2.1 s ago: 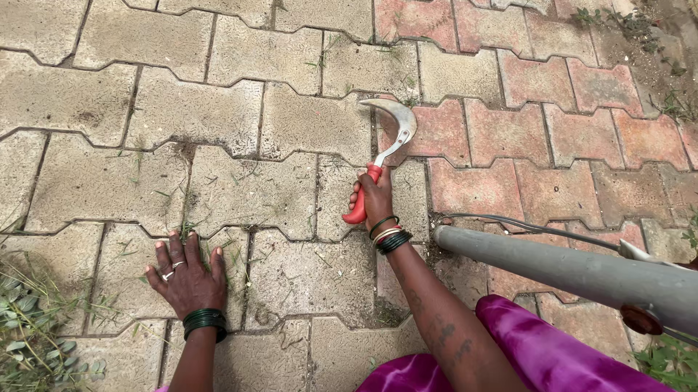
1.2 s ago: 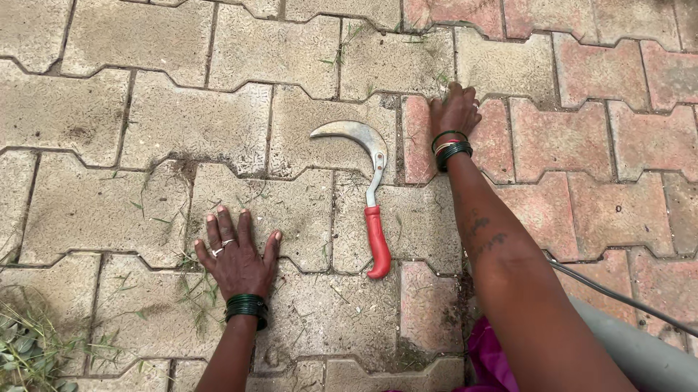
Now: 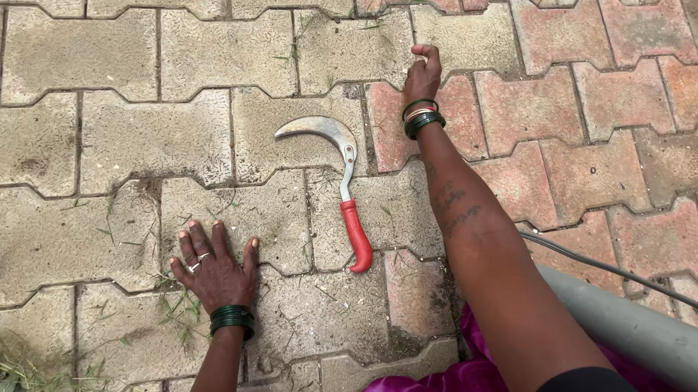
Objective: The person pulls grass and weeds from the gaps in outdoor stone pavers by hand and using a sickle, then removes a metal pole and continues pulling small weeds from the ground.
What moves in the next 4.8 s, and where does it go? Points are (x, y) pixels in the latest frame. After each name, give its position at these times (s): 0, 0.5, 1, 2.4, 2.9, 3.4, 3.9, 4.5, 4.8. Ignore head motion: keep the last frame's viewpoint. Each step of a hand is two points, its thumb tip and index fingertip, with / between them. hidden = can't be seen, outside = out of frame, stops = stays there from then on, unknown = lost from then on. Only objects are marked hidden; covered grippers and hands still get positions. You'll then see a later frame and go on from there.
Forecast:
small green grass tuft: (419, 90) (437, 99) (412, 86) (441, 95) hidden hidden hidden hidden hidden
thin grass sprig: (294, 50) (294, 50) (294, 50) (294, 50) (294, 50) (294, 50) (289, 30) (295, 26) (324, 17)
right hand: (419, 62)/(415, 49) (454, 79)/(452, 87) (407, 88)/(408, 85) (450, 74)/(446, 82) (322, 83)/(333, 62) (298, 65)/(307, 37) (288, 42)/(290, 39) (298, 35)/(304, 38) (312, 24)/(318, 42)

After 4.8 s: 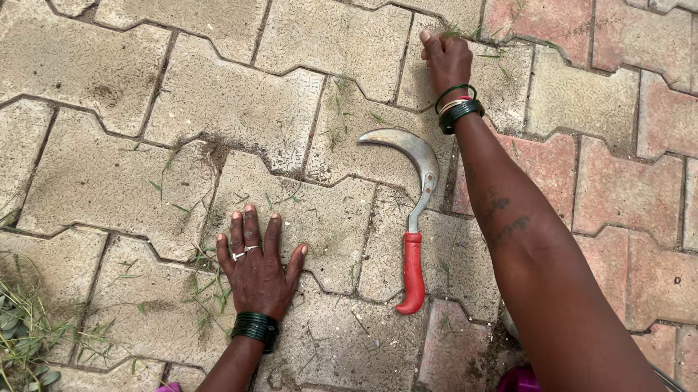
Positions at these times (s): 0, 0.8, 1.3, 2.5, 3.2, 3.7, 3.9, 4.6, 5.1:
sickle with red handle: (414, 216) (414, 216) (414, 216) (456, 98) (423, 98) (430, 106) (443, 81) (442, 82) (418, 115)
thin grass sprig: (449, 33) (426, 40) (412, 44) hidden hidden hidden hidden hidden hidden
right hand: (434, 35)/(431, 56) (415, 48)/(419, 41) (412, 47)/(416, 37) (423, 137)/(444, 119) (405, 132)/(418, 116) (407, 133)/(420, 116) (408, 124)/(422, 108) (407, 128)/(421, 113) (400, 152)/(413, 137)

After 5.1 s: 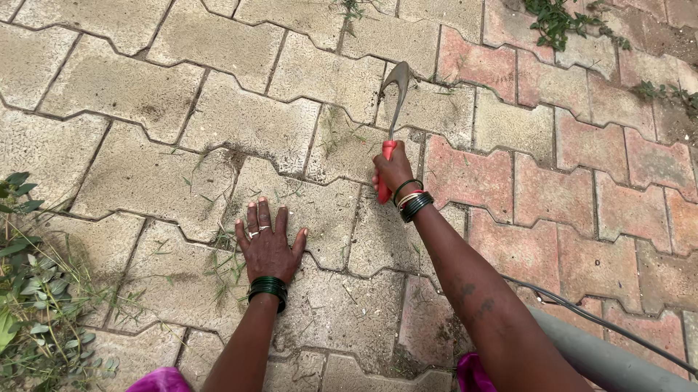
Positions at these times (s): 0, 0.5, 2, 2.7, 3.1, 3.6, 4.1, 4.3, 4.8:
sickle with red handle: (392, 130) (406, 110) (473, 106) (471, 104) (460, 115) (456, 114) (454, 122) (474, 115) (456, 117)
right hand: (379, 157)/(388, 147) (386, 140)/(394, 131) (439, 118)/(441, 118) (440, 116)/(442, 116) (440, 118)/(440, 120) (430, 131)/(429, 131) (433, 129)/(436, 129) (442, 125)/(442, 127) (429, 129)/(429, 131)

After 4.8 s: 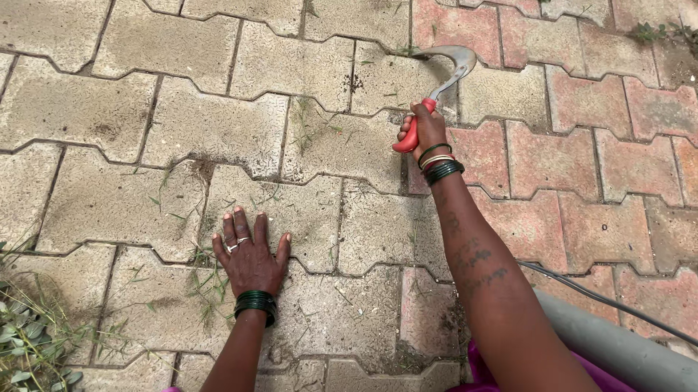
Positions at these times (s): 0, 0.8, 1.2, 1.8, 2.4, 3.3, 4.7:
sickle with red handle: (436, 94) (378, 131) (378, 131) (378, 131) (378, 131) (378, 131) (409, 117)
small clump of weeds: (408, 52) (408, 52) (414, 30) (405, 21) (418, 25) (435, 30) hidden
right hand: (409, 111)/(409, 113) (414, 84)/(442, 62) (404, 62)/(431, 40) (409, 43)/(411, 47) (461, 50)/(456, 47) (440, 55)/(443, 61) (408, 136)/(401, 137)

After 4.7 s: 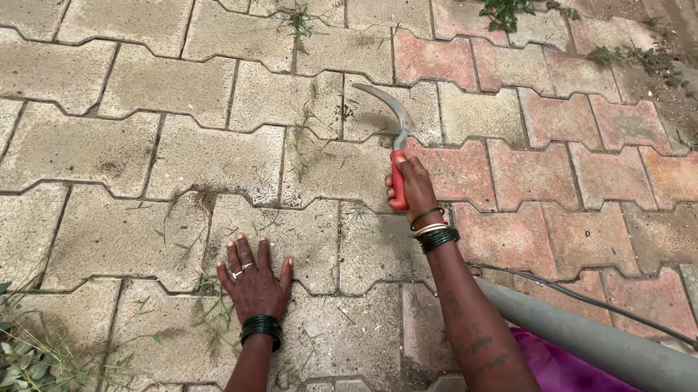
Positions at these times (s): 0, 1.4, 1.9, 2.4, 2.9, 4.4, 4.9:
sickle with red handle: (398, 144) (432, 109) (422, 115) (470, 108) (460, 89) (451, 78) (452, 78)
right hand: (399, 161)/(392, 162) (406, 127)/(413, 122) (423, 139)/(433, 131) (472, 127)/(481, 112) (467, 112)/(474, 96) (476, 90)/(474, 81) (481, 93)/(478, 84)

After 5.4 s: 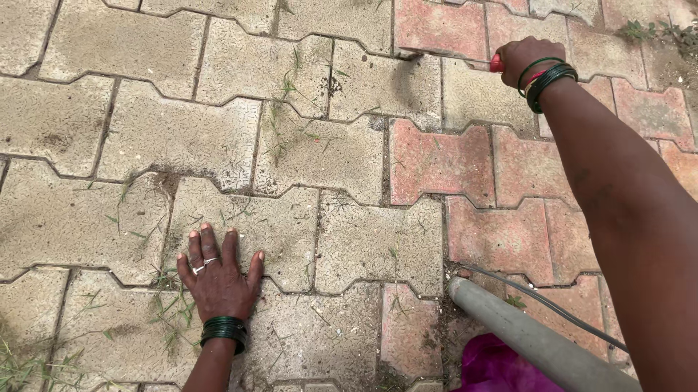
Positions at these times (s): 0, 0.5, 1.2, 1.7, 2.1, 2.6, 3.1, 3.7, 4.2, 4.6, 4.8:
sickle with red handle: (480, 62) (465, 58) (470, 61) (458, 44) (454, 46) (465, 60) (516, 50) (469, 61) (467, 83) (363, 144) (330, 138)
right hand: (507, 69)/(501, 59) (494, 65)/(491, 59) (502, 62)/(492, 53) (492, 54)/(486, 50) (486, 55)/(482, 48) (492, 67)/(485, 59) (534, 69)/(536, 58) (496, 72)/(492, 65) (467, 117)/(473, 104) (352, 158)/(357, 163) (316, 162)/(320, 159)

